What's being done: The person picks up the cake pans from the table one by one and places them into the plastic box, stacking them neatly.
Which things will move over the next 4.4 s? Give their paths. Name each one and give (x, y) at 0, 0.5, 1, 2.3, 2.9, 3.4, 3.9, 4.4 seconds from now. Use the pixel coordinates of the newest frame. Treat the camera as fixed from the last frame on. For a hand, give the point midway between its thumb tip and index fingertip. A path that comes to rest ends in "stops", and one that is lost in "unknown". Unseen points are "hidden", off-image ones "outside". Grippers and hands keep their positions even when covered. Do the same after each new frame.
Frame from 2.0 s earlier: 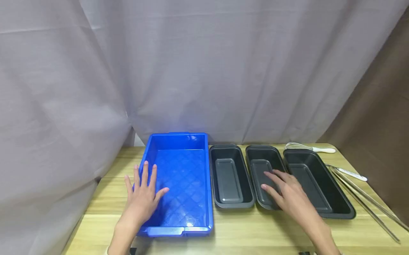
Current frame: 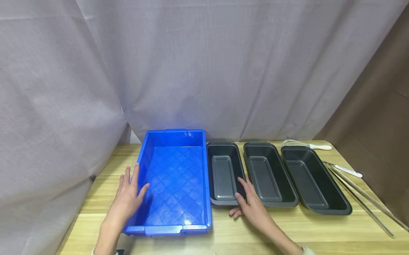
dark metal loaf pan: (227, 174) (227, 174) (231, 167) (185, 158) (172, 167) (170, 170) stops
right hand: (243, 184) (243, 185) (247, 180) (204, 167) (192, 174) (185, 179) (190, 182) (189, 183)

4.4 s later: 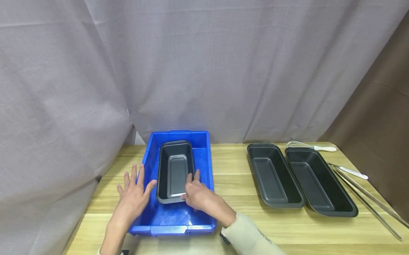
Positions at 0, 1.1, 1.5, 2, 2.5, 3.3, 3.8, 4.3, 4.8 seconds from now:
dark metal loaf pan: (274, 176) (274, 176) (274, 176) (272, 176) (261, 174) (256, 172) (254, 171) (248, 168) (241, 163)
right hand: (193, 184) (294, 175) (299, 174) (296, 177) (285, 179) (275, 179) (271, 179) (263, 179) (255, 183)

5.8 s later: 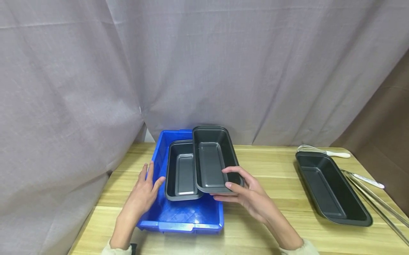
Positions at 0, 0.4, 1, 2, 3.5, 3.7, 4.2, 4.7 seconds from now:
dark metal loaf pan: (217, 160) (206, 161) (192, 165) (183, 168) stops
right hand: (231, 177) (218, 176) (204, 176) (194, 181) (220, 178) (253, 177) (327, 180) (346, 191)

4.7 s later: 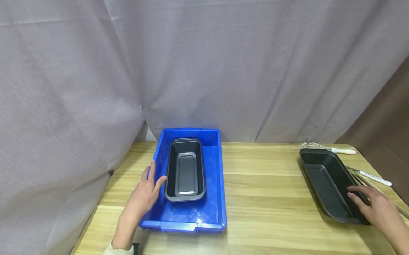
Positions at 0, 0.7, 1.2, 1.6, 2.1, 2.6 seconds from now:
dark metal loaf pan: (336, 186) (328, 184) (317, 182) (313, 181) (302, 180) (288, 180)
right hand: (352, 189) (347, 191) (338, 187) (337, 188) (323, 191) (305, 193)

